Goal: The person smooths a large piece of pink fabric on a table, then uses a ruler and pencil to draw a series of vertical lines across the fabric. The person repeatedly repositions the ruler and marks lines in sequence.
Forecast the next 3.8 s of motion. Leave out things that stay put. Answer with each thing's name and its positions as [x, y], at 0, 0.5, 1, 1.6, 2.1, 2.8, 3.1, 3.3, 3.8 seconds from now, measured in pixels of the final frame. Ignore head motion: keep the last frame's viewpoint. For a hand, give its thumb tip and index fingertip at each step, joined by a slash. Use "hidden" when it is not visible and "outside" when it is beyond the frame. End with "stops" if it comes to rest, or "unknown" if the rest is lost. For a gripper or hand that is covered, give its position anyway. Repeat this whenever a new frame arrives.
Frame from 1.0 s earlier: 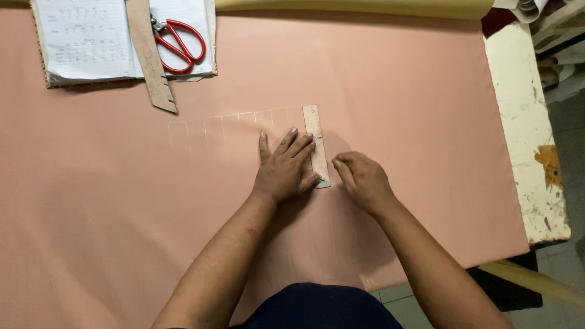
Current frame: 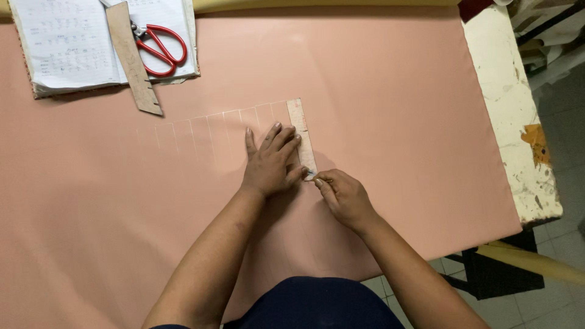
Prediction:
short rectangular ruler: [302, 139] [317, 136] stops
small marking pencil: [314, 179] [335, 172] hidden hidden [334, 130] [313, 95] [320, 96] [333, 139] [340, 176]
left hand: [304, 171]/[297, 139] [318, 165]/[312, 133] [314, 156]/[314, 135] [318, 167]/[311, 135] [317, 171]/[311, 135] [319, 171]/[317, 145] stops
right hand: [318, 183]/[317, 180] [335, 173]/[337, 158] [331, 176]/[331, 158] [330, 176]/[329, 159] [340, 131]/[338, 132] [319, 87]/[320, 89] [322, 92]/[325, 92] [335, 137]/[336, 137] [346, 177]/[345, 175]

